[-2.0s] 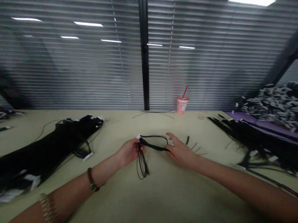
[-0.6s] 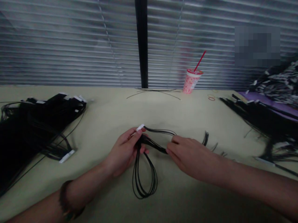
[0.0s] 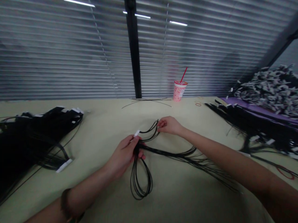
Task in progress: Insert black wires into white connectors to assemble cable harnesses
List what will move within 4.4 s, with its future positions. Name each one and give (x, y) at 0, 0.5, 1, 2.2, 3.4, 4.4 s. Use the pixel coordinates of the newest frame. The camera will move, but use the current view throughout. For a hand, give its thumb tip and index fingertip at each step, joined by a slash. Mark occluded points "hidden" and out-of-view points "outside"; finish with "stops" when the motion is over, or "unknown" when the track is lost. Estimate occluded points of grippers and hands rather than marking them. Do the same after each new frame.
black wire harness with white connectors: (141, 146) (138, 145) (136, 146) (141, 146) (139, 148) (134, 142)
left hand: (141, 136)/(143, 140) (136, 132)/(141, 137) (136, 134)/(140, 138) (140, 136)/(144, 137) (138, 134)/(144, 140) (131, 131)/(135, 135)
right hand: (158, 130)/(158, 126) (157, 131)/(158, 130) (145, 150)/(141, 158) (149, 146)/(146, 149) (146, 149)/(148, 151) (170, 114)/(170, 115)

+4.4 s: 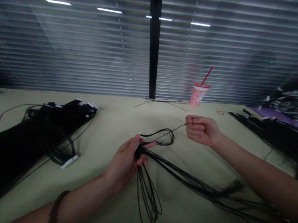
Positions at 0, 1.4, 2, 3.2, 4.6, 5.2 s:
black wire harness with white connectors: (142, 151) (144, 161) (144, 161) (148, 165) (143, 152) (149, 153)
left hand: (141, 136)/(144, 141) (145, 140)/(151, 153) (146, 139)/(152, 154) (152, 143)/(156, 160) (142, 134)/(150, 144) (147, 139)/(154, 144)
right hand: (189, 122)/(189, 123) (159, 155)/(160, 163) (160, 154)/(161, 163) (159, 154)/(159, 161) (172, 136)/(167, 131) (156, 154)/(153, 159)

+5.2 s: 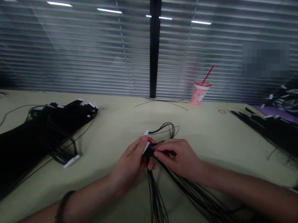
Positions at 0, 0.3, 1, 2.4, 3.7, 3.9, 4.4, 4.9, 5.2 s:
black wire harness with white connectors: (150, 152) (150, 153) (145, 152) (145, 154) (151, 163) (149, 161) (141, 148) (146, 146) (148, 147)
left hand: (148, 138)/(155, 143) (150, 139)/(157, 145) (145, 134)/(152, 144) (147, 136)/(153, 150) (159, 145)/(160, 162) (155, 142)/(157, 159) (138, 130)/(147, 139) (142, 136)/(151, 139) (147, 136)/(155, 139)
right hand: (157, 153)/(154, 158) (160, 153)/(158, 153) (201, 97)/(201, 98) (164, 152)/(166, 158) (162, 150)/(166, 160) (160, 149)/(163, 158) (171, 140)/(166, 128) (157, 153)/(149, 162) (158, 151)/(151, 154)

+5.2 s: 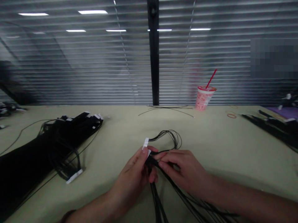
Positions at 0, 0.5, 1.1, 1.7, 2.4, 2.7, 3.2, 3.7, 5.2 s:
black wire harness with white connectors: (151, 161) (150, 162) (155, 166) (153, 162) (149, 161) (149, 167) (147, 168) (148, 168) (154, 177)
left hand: (149, 150)/(158, 151) (149, 150)/(157, 152) (154, 156)/(160, 158) (150, 152)/(160, 154) (147, 147)/(154, 150) (148, 150)/(156, 158) (148, 150)/(157, 165) (150, 149)/(159, 167) (157, 156)/(164, 179)
right hand: (161, 165)/(154, 169) (164, 159)/(159, 167) (162, 169)/(154, 170) (168, 163)/(159, 160) (211, 104)/(208, 101) (191, 114)/(187, 112) (166, 167)/(169, 173) (167, 167)/(169, 172) (166, 170)/(168, 176)

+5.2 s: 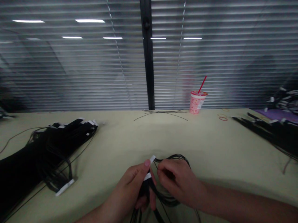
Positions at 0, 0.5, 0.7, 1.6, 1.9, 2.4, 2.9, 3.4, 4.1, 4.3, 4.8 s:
black wire harness with white connectors: (149, 183) (150, 184) (151, 187) (140, 168) (142, 168) (144, 169) (143, 168) (140, 168) (143, 176) stops
left hand: (152, 161)/(158, 185) (156, 163)/(160, 187) (157, 166)/(160, 188) (138, 151)/(149, 159) (140, 152)/(150, 158) (140, 153)/(151, 160) (140, 153)/(151, 159) (139, 153)/(148, 159) (145, 154)/(154, 171) (147, 156)/(155, 175) (148, 157)/(157, 175)
right hand: (161, 175)/(164, 182) (160, 171)/(164, 179) (160, 172)/(164, 180) (172, 141)/(175, 137) (156, 180)/(149, 180) (155, 171)/(149, 180) (158, 170)/(150, 168) (198, 109)/(194, 113) (156, 163)/(159, 171) (160, 169)/(160, 176) (161, 168)/(161, 176)

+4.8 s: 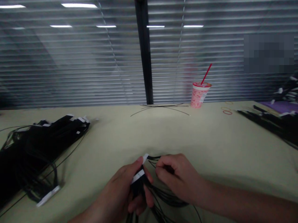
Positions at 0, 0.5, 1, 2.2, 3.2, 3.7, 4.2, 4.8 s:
black wire harness with white connectors: (141, 182) (143, 186) (144, 190) (136, 172) (137, 171) (141, 171) (146, 171) (147, 172)
left hand: (145, 158)/(156, 181) (149, 158)/(157, 185) (153, 163)/(158, 192) unknown
right hand: (161, 169)/(161, 179) (161, 169)/(163, 178) (162, 168)/(164, 177) (174, 153)/(166, 146) (157, 176)/(156, 183) (155, 177)/(149, 183) (157, 174)/(153, 177) (155, 176)/(148, 172)

